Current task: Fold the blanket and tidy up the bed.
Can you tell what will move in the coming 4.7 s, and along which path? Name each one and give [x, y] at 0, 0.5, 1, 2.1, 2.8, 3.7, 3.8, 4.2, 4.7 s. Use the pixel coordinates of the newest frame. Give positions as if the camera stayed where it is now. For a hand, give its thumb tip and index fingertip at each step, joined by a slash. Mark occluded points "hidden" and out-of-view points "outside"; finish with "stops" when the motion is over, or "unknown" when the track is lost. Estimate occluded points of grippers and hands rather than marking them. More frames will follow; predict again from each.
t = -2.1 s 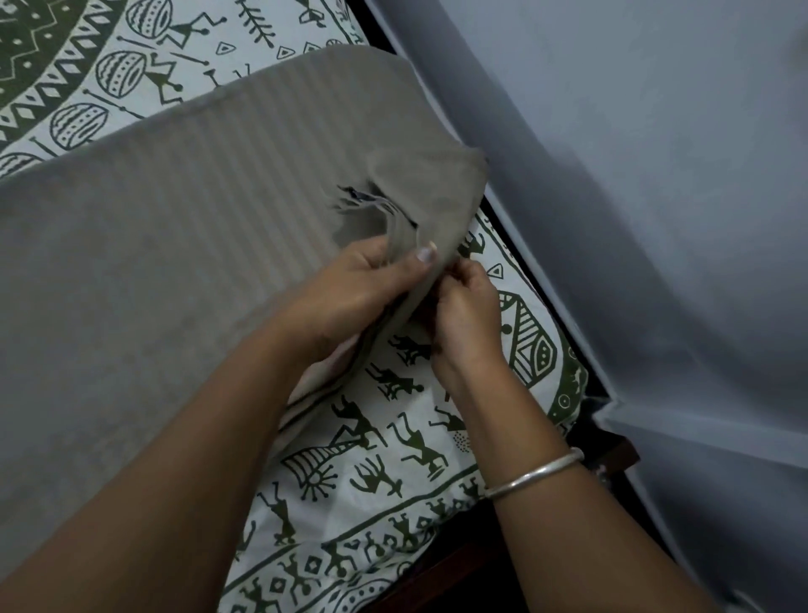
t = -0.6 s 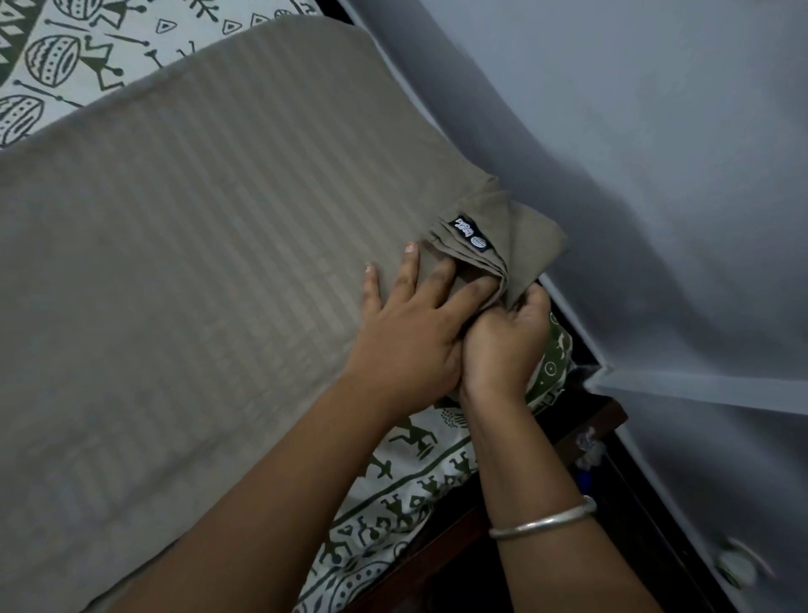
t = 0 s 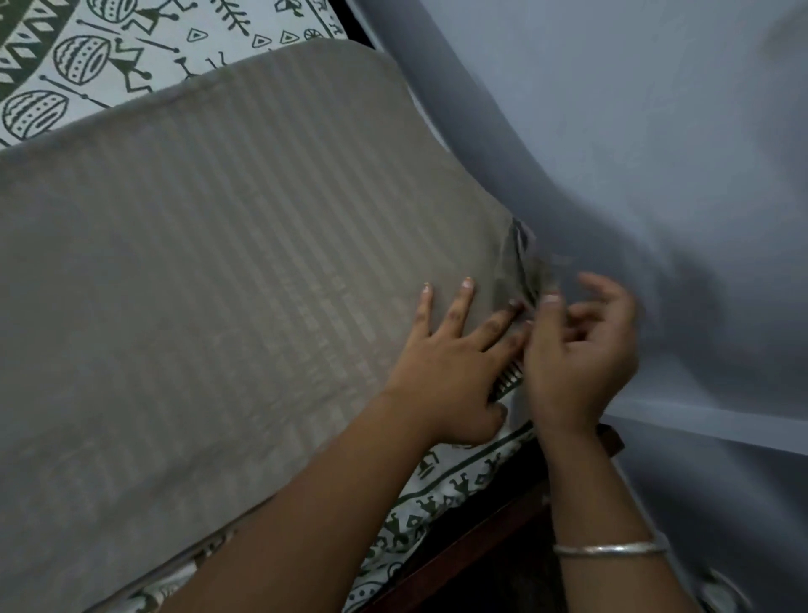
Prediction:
folded grey-brown striped blanket: [88, 348] [86, 334] outside outside outside outside outside outside outside
left hand: [506, 394]/[539, 310] [415, 298]/[375, 231] [293, 360]/[254, 303] unknown
right hand: [558, 293]/[575, 278] [433, 275]/[463, 218] [336, 287]/[359, 205] unknown

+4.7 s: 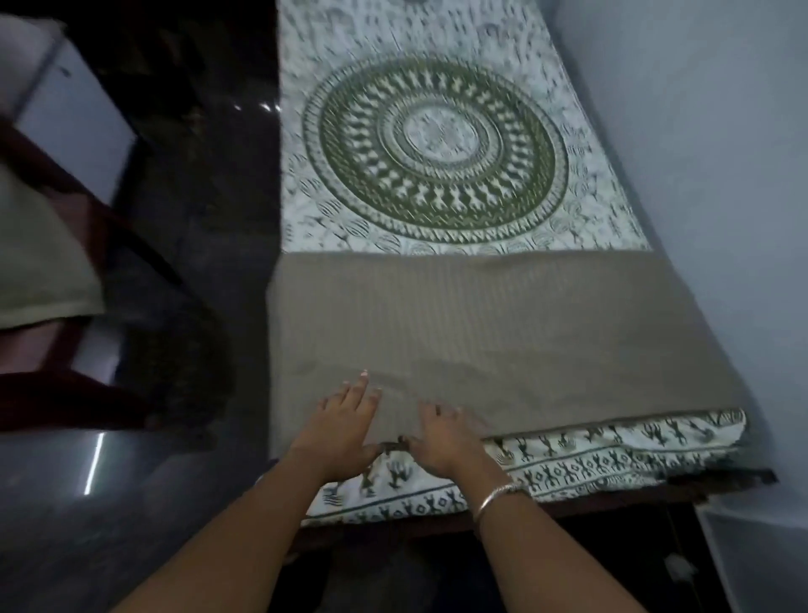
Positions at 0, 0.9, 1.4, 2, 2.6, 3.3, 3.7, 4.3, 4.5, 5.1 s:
left hand: [384, 439]/[378, 380] [19, 302]/[4, 184] [29, 142]/[48, 47] outside outside outside outside outside [382, 75]/[417, 76] [405, 166]/[429, 168]
right hand: [402, 434]/[427, 403] [100, 277]/[164, 198] [73, 145]/[156, 98] outside outside outside outside [362, 11]/[379, 47] [384, 97]/[403, 121] [416, 187]/[433, 203]

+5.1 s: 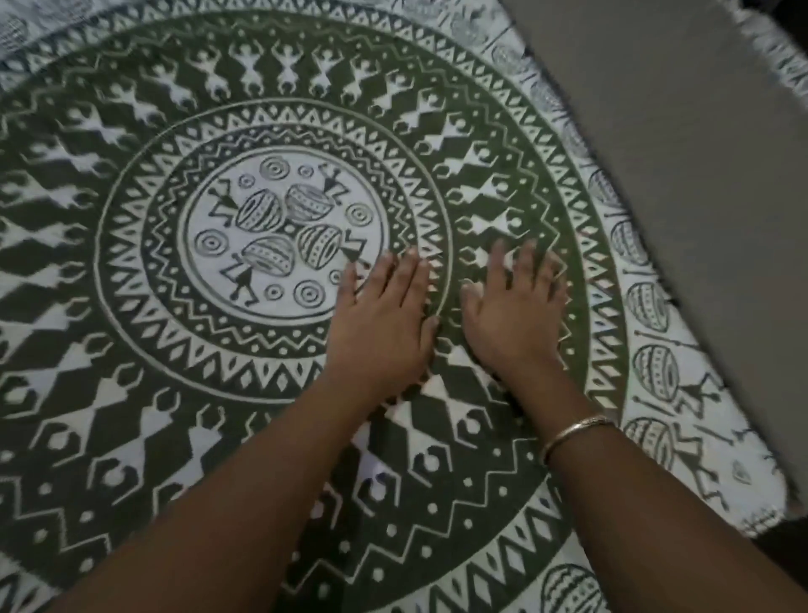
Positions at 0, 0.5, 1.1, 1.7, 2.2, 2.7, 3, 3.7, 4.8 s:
left hand: [437, 308]/[423, 251] [194, 357]/[180, 289] outside outside outside outside outside outside unknown
right hand: [471, 280]/[506, 240] [263, 309]/[311, 251] outside outside outside outside outside outside unknown

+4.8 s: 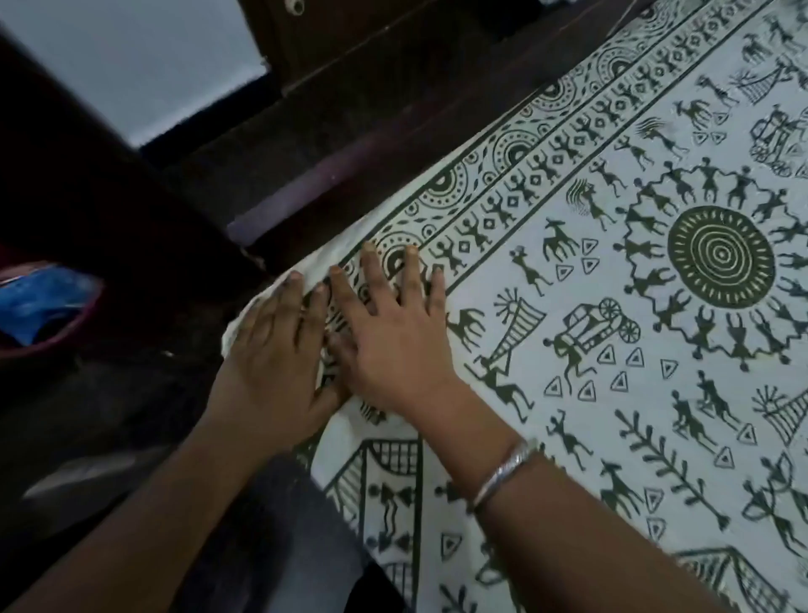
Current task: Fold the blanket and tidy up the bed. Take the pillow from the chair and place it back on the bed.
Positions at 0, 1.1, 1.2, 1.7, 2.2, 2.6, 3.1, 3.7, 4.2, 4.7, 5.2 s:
left hand: [345, 372]/[310, 299] outside unknown

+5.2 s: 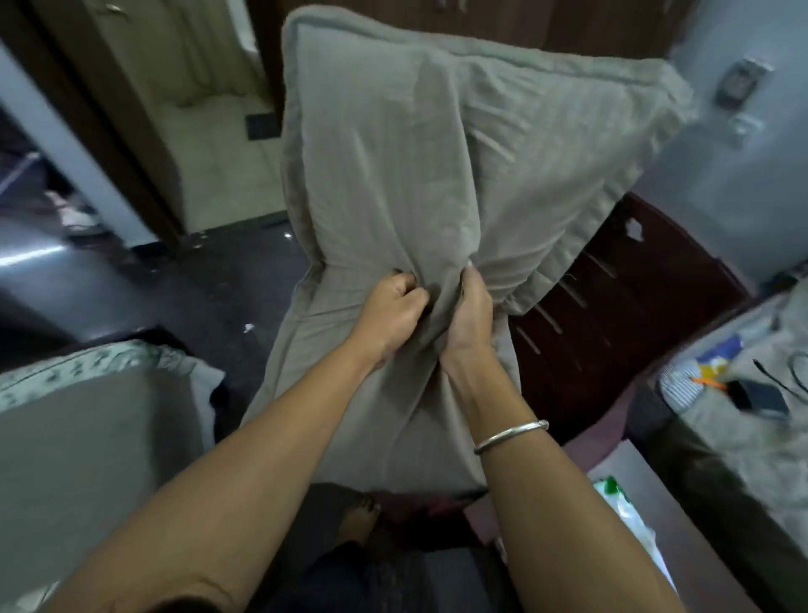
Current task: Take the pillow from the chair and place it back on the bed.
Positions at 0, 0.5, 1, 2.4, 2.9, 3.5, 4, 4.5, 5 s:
grey-brown pillow: [423, 272] outside hidden hidden hidden hidden hidden hidden hidden

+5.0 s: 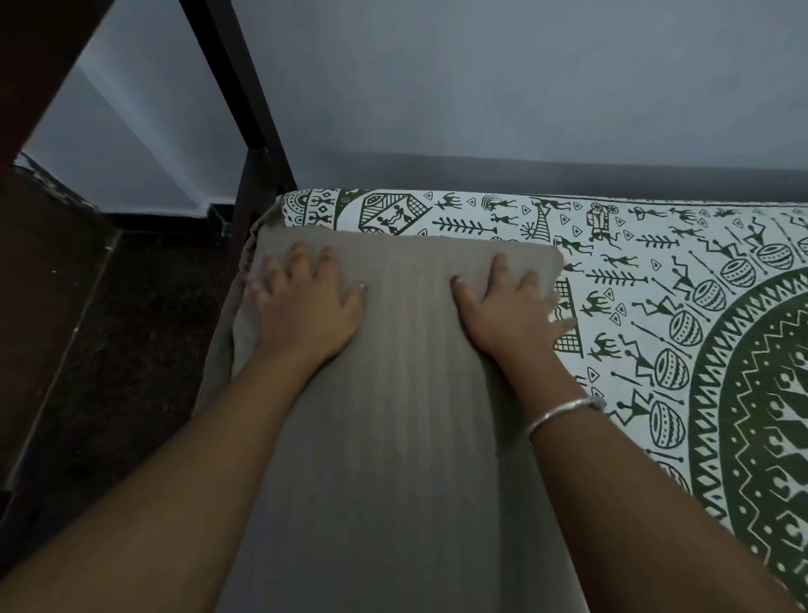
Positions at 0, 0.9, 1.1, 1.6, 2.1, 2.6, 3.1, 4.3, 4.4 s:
grey-brown pillow: [391, 423] [390, 554] [388, 575] outside outside outside outside hidden hidden
left hand: [361, 280]/[332, 242] [378, 582]/[351, 477] outside/[353, 534] outside outside unknown
right hand: [463, 273]/[505, 250] [445, 538]/[510, 456] outside/[414, 513] outside outside unknown

